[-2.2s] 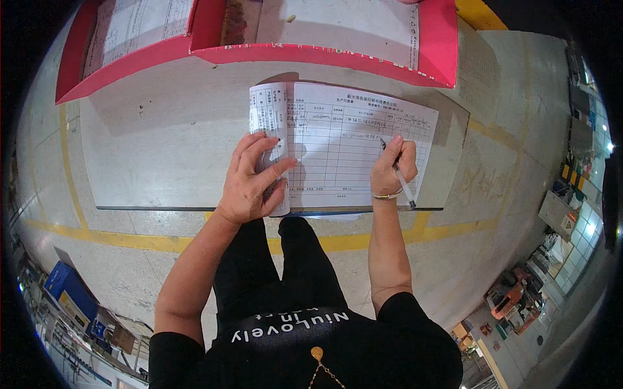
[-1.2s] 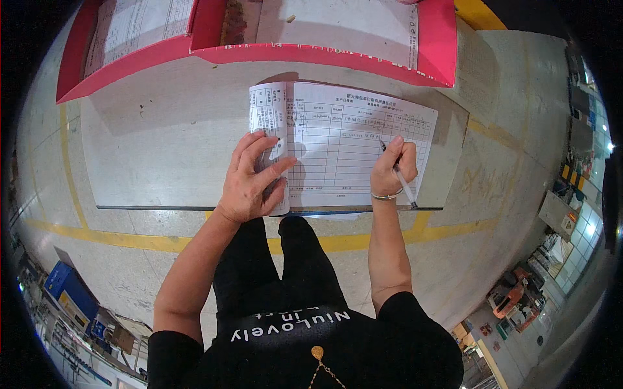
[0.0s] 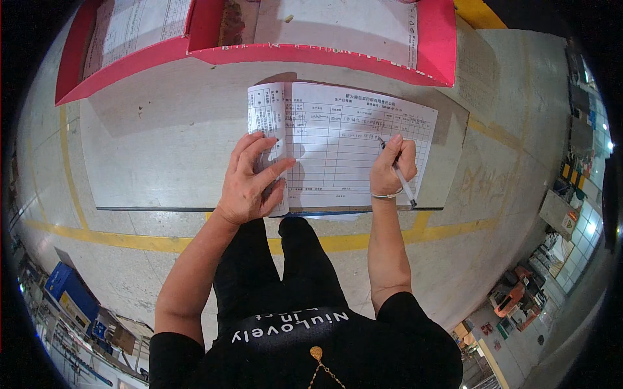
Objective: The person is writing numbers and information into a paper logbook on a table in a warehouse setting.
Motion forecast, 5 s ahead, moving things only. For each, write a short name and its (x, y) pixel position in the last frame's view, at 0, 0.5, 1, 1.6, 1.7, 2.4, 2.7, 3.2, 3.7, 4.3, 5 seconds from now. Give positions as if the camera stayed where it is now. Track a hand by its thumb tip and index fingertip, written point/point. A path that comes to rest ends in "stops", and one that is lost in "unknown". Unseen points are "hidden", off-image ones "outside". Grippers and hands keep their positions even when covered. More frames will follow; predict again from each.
clear ballpoint pen: (399, 174) (433, 182) (406, 175) (456, 131) (456, 116) (466, 93) (559, 246) (448, 197) (377, 178) (377, 177) (370, 183)
open paper logbook: (339, 146) (336, 149) (311, 151) (308, 145) stops
red printed sheet with a pale back: (471, 68) (471, 68) (471, 68) (471, 68) (471, 68) (471, 60) (549, 150) (388, 170) (375, 166) stops
left hand: (274, 181)/(289, 165) (268, 180)/(285, 165) (218, 171)/(223, 143) (213, 167)/(212, 136) (213, 166)/(213, 136) (226, 160)/(221, 130) stops
right hand: (396, 135)/(392, 152) (435, 151)/(423, 163) (397, 143)/(393, 155) (451, 105)/(452, 100) (459, 95)/(463, 88) (470, 76)/(467, 71) (566, 207)/(571, 204) (431, 168)/(434, 161) (350, 153)/(353, 157) (355, 144)/(353, 159) (351, 149)/(349, 161)

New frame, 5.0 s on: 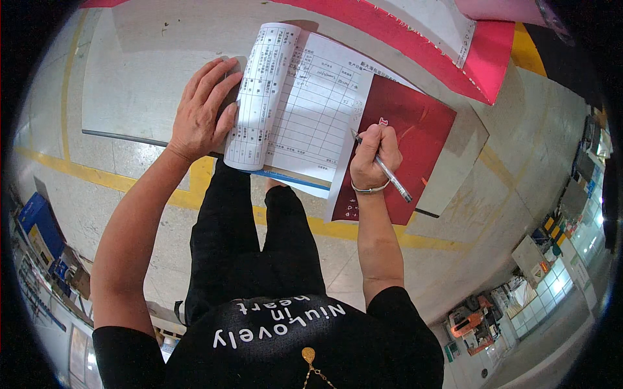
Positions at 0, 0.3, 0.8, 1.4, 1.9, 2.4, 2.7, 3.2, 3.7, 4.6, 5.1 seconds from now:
clear ballpoint pen: (383, 165) (377, 165) (377, 166) (387, 169) (375, 169) (370, 167) (373, 169) (376, 172) (384, 175) (369, 184) (369, 177)
left hand: (234, 104)/(239, 73) (235, 104)/(239, 73) (234, 104)/(240, 74) (234, 105)/(239, 75) (234, 106)/(238, 75) (234, 105)/(240, 74) (234, 105)/(240, 74) (234, 105)/(239, 74) (233, 141)/(250, 120) (330, 195)/(342, 165) (330, 188)/(341, 155)
right hand: (374, 126)/(366, 138) (367, 125)/(364, 139) (368, 125)/(367, 144) (381, 128)/(371, 143) (372, 131)/(365, 139) (363, 127)/(362, 144) (368, 127)/(364, 143) (375, 131)/(368, 142) (386, 141)/(373, 148) (366, 143)/(359, 152) (363, 137)/(361, 152)

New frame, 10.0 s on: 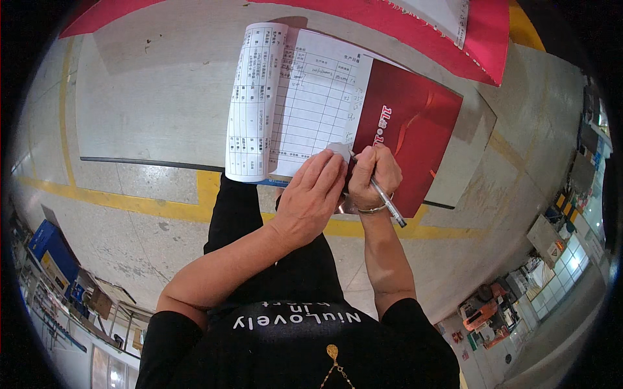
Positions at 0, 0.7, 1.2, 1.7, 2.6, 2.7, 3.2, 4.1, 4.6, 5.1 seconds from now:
clear ballpoint pen: (379, 189) (372, 190) (395, 224) (377, 191) (371, 193) (371, 193) (398, 231) (369, 222) (365, 222) (482, 307)
red printed sheet with a pale back: (396, 136) (396, 136) (396, 136) (396, 136) (396, 136) (396, 136) (396, 136) (396, 136) (393, 138) (540, 214)
left hand: (338, 197)/(344, 165) (338, 197)/(344, 165) (335, 201)/(342, 165) (336, 197)/(342, 167) (337, 197)/(343, 166) (336, 198)/(342, 167) (339, 200)/(343, 168) (335, 199)/(339, 168) (333, 199)/(338, 167) (239, 138)/(230, 100)
right hand: (371, 146)/(367, 158) (361, 145)/(363, 163) (390, 193)/(384, 193) (369, 155)/(364, 160) (358, 150)/(360, 166) (359, 150)/(360, 165) (383, 205)/(389, 197) (348, 217)/(363, 197) (351, 213)/(357, 195) (512, 293)/(511, 291)

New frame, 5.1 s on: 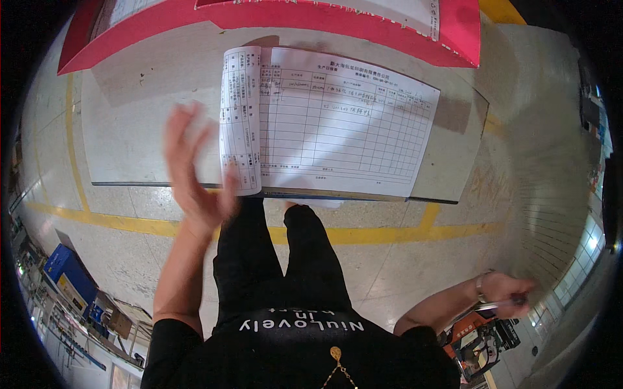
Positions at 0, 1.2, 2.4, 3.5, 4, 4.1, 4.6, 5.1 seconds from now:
clear ballpoint pen: (498, 304) (426, 159) stops
red printed sheet with a pale back: (550, 199) (493, 73) stops
left hand: (234, 156)/(220, 122) (231, 127)/(227, 90) (231, 127)/(228, 91) unknown
right hand: (528, 286)/(527, 284) (416, 123)/(411, 136) (415, 126)/(409, 146) (414, 121)/(409, 140) (414, 123)/(409, 140) (415, 123)/(409, 140) stops

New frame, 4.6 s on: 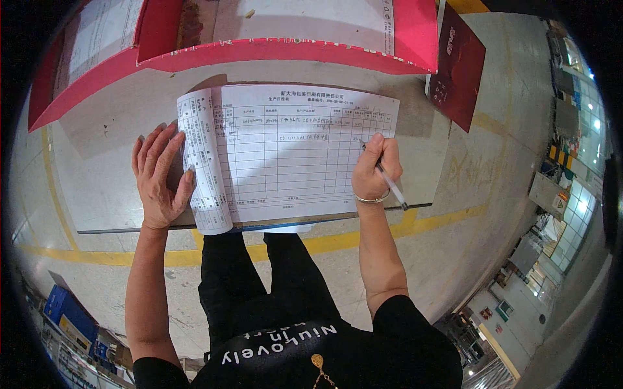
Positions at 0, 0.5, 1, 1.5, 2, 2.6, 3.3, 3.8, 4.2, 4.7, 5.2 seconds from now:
clear ballpoint pen: (384, 175) (386, 174) (383, 173) (386, 174) (321, 231) (336, 201) (471, 156) (500, 140) (513, 165) (479, 144) (473, 140)
open paper logbook: (287, 153) (287, 153) (287, 153) (287, 153) (287, 153) (296, 138) (298, 127) (285, 130) stops
red printed sheet with a pale back: (455, 67) (455, 67) (455, 67) (455, 67) (455, 67) (455, 67) (455, 67) (471, 69) (511, 76) (447, 62) (440, 61)
right hand: (376, 136)/(372, 154) (377, 136)/(372, 155) (374, 135)/(370, 154) (377, 136)/(372, 153) (313, 221)/(315, 225) (335, 184)/(323, 194) (466, 126)/(463, 137) (489, 120)/(491, 122) (522, 138)/(523, 135) (477, 126)/(478, 122) (471, 123)/(471, 120)

